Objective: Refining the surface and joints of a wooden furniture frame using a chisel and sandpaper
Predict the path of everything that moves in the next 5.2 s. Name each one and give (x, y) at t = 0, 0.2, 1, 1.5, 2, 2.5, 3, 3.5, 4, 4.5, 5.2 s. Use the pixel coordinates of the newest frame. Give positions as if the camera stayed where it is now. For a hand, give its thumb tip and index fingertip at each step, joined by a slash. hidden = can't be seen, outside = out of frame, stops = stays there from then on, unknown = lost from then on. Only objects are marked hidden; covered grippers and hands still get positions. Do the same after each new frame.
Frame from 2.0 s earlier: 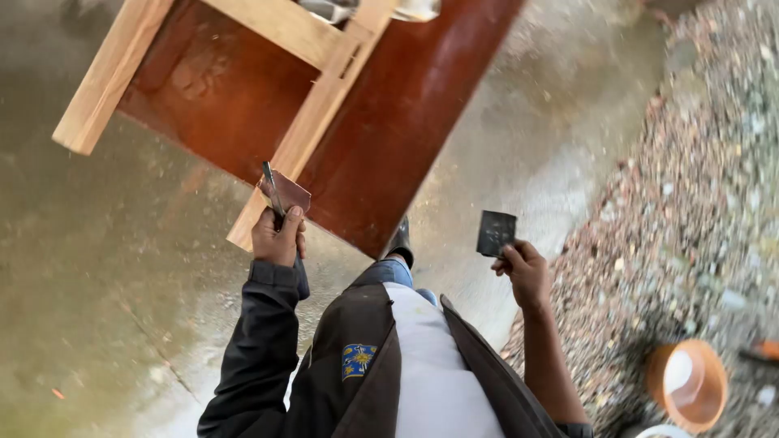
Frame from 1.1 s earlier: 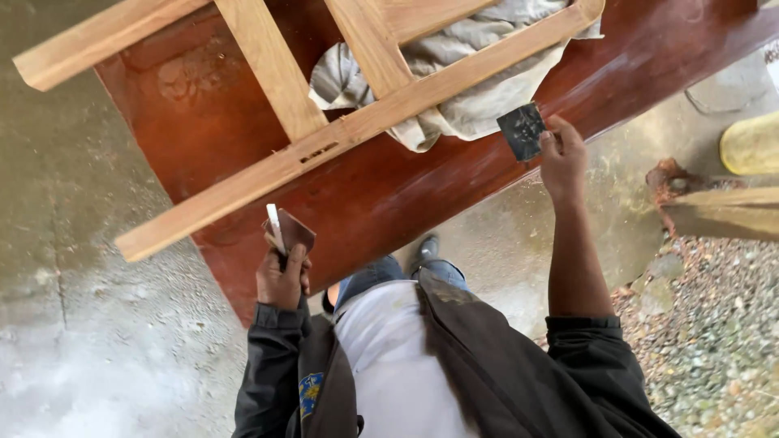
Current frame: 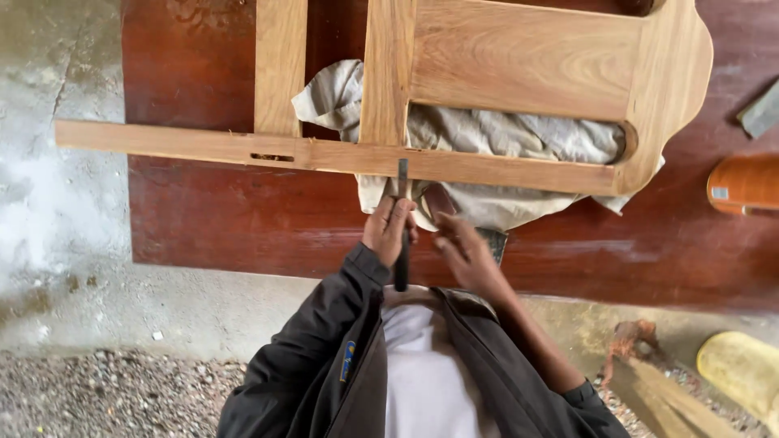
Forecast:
chisel with dark blue handle: (402, 225) (470, 208) (515, 195) (527, 189) (549, 200) (577, 227) (643, 252) (676, 262) (641, 227) (567, 200) (502, 195)
wooden chair-back frame: (389, 49) (389, 49) (389, 49) (392, 52) (396, 71) (390, 62) stops
left hand: (408, 200)/(415, 208) (446, 178)/(449, 180) (410, 116)/(389, 95) (415, 136)/(365, 85) (418, 162)/(373, 115) (507, 220)/(486, 173) (575, 212)/(568, 170) (639, 211)/(645, 165) (463, 199)/(459, 168) (414, 132)/(402, 125) (420, 122)/(403, 120)
right hand: (435, 242)/(435, 214) (462, 234)/(461, 218) (508, 213)/(503, 204) (520, 206)/(514, 196) (539, 217)/(534, 204) (565, 243)/(564, 227) (626, 265)/(626, 250) (657, 271)/(657, 258) (620, 243)/(621, 229) (553, 219)/(552, 205) (502, 209)/(494, 206)

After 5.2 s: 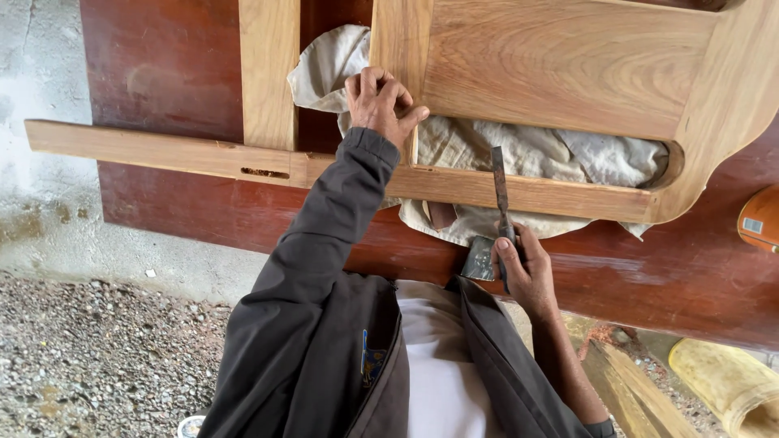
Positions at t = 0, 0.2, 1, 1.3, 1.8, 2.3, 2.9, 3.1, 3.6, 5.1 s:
chisel with dark blue handle: (505, 221) (497, 219) (381, 178) (366, 164) (354, 152) (366, 156) (362, 148) (357, 144) (362, 156) (627, 147)
left hand: (425, 110)/(404, 108) (423, 94)/(401, 102) (412, 124)/(398, 123) (403, 121)/(393, 118) (401, 113)/(388, 117) (402, 111)/(396, 116) (400, 108)/(394, 114) (401, 108)/(394, 113) (411, 111)/(394, 108) (573, 175)/(554, 134)
right hand: (502, 238)/(494, 230) (493, 236)/(487, 233) (378, 188)/(367, 182) (362, 168)/(350, 163) (358, 157)/(331, 164) (375, 157)/(351, 152) (368, 149)/(321, 163) (362, 147)/(336, 154) (364, 158)/(345, 155) (618, 152)/(615, 153)

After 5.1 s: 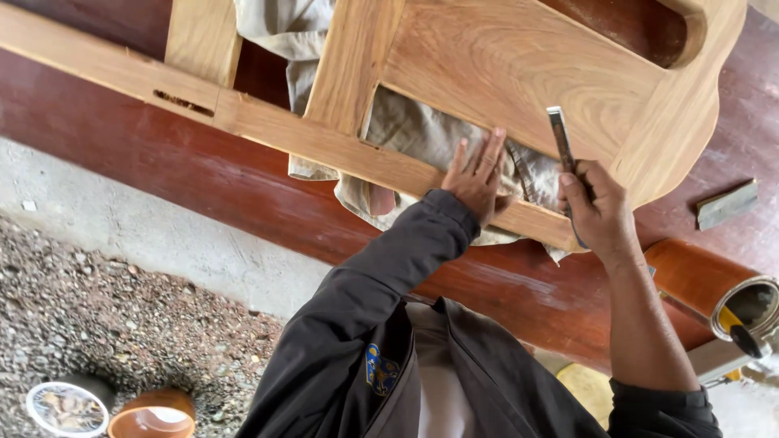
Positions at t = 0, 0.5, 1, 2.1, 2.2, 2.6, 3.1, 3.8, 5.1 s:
chisel with dark blue handle: (570, 174) (557, 147) (469, 114) (448, 102) (451, 103) (449, 104) (453, 108) (448, 107) (448, 102)
left hand: (515, 194)/(507, 148) (411, 105)/(402, 99) (396, 111)/(402, 104) (394, 99)/(390, 89) (396, 101)/(391, 91) (395, 100)/(392, 90) (396, 101)/(390, 95) (392, 101)/(391, 92) (375, 101)/(389, 91)
right hand: (561, 176)/(558, 177) (554, 150)/(547, 135) (456, 122)/(432, 112) (432, 109)/(404, 94) (434, 111)/(405, 97) (433, 111)/(404, 96) (440, 114)/(407, 101) (431, 113)/(402, 99) (437, 110)/(404, 97)

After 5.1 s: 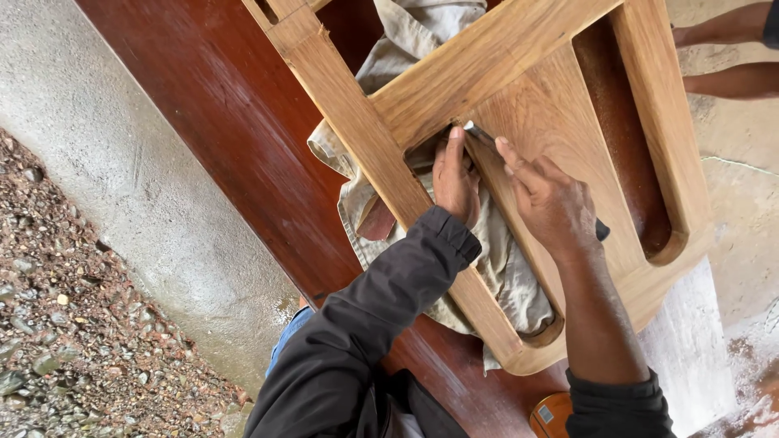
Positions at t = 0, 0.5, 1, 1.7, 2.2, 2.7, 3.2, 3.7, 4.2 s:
chisel with dark blue handle: (533, 176) (544, 212) (471, 75) (412, 77) (414, 81) (423, 69) (423, 75) (529, 172) (508, 204)
left hand: (460, 126)/(468, 125) (481, 192)/(461, 138) (479, 112)/(466, 46) (380, 65)/(382, 31) (364, 63)/(375, 42) (378, 27)/(386, 37) (372, 45)/(365, 53) (551, 234)/(584, 225) (465, 153)/(452, 142)
right hand: (515, 176)/(496, 143) (538, 192)/(534, 163) (469, 123)/(483, 114) (447, 106)/(464, 109) (449, 108)/(460, 109) (453, 105)/(468, 105) (454, 106)/(471, 108) (546, 144)/(520, 164) (505, 186)/(493, 168)

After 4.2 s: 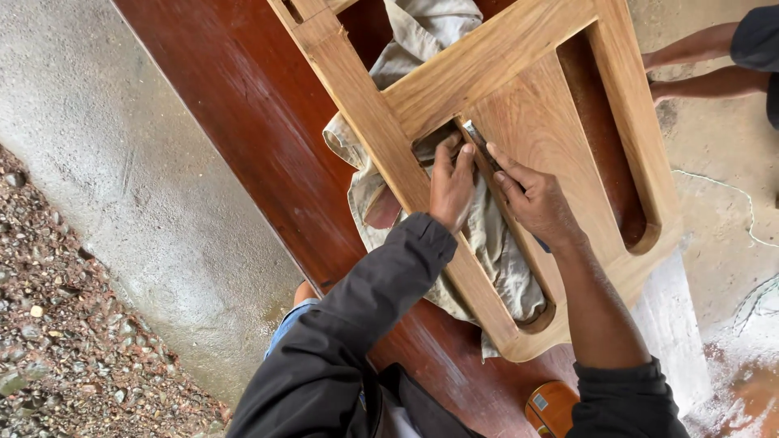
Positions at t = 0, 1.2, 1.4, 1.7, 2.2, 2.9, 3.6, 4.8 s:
chisel with dark blue handle: (506, 184) (496, 173) (495, 172) (496, 175) (499, 172) (512, 185) (507, 180) (529, 201)
left hand: (467, 141)/(453, 134) (464, 127)/(464, 132) (460, 126)/(462, 131) (463, 127)/(463, 132) (457, 126)/(458, 132) (467, 137)/(467, 137) (468, 132)/(466, 139) (476, 126)/(465, 129)
right hand: (504, 168)/(493, 152) (491, 167)/(478, 139) (491, 167)/(478, 142) (491, 169)/(477, 141) (494, 167)/(479, 141) (503, 179)/(489, 151) (500, 171)/(486, 146) (524, 192)/(515, 166)

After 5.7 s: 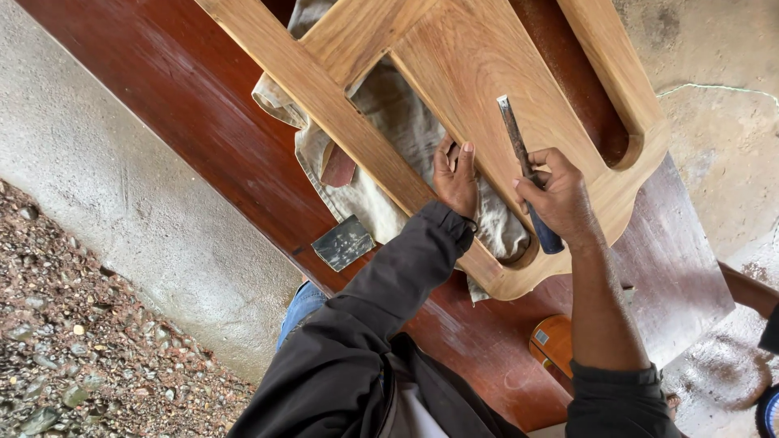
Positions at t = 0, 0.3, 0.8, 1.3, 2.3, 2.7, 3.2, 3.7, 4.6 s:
chisel with dark blue handle: (527, 175) (565, 185) (589, 320) outside (556, 354) (533, 397) (525, 413) (500, 389) (564, 405)
reddish-brown sandpaper piece: (338, 167) (338, 167) (338, 167) (338, 167) (338, 167) (338, 167) (282, 180) (268, 161) (527, 385)
black sandpaper square: (343, 243) (343, 243) (343, 243) (343, 243) (343, 243) (312, 247) (301, 203) (258, 194) (498, 386)
left hand: (467, 143)/(453, 131) (469, 140)/(459, 134) (448, 133)/(432, 130) (440, 158)/(425, 143) (467, 325)/(472, 290) (321, 259)/(299, 240) (288, 186)/(277, 176) (259, 175)/(224, 145) (496, 332)/(512, 302)
right hand: (514, 180)/(520, 161) (559, 188)/(561, 164) (575, 342)/(584, 312) (585, 437)/outside (543, 356)/(547, 353) (516, 392)/(521, 396) (510, 408)/(509, 411) (485, 382)/(488, 381) (559, 396)/(563, 388)

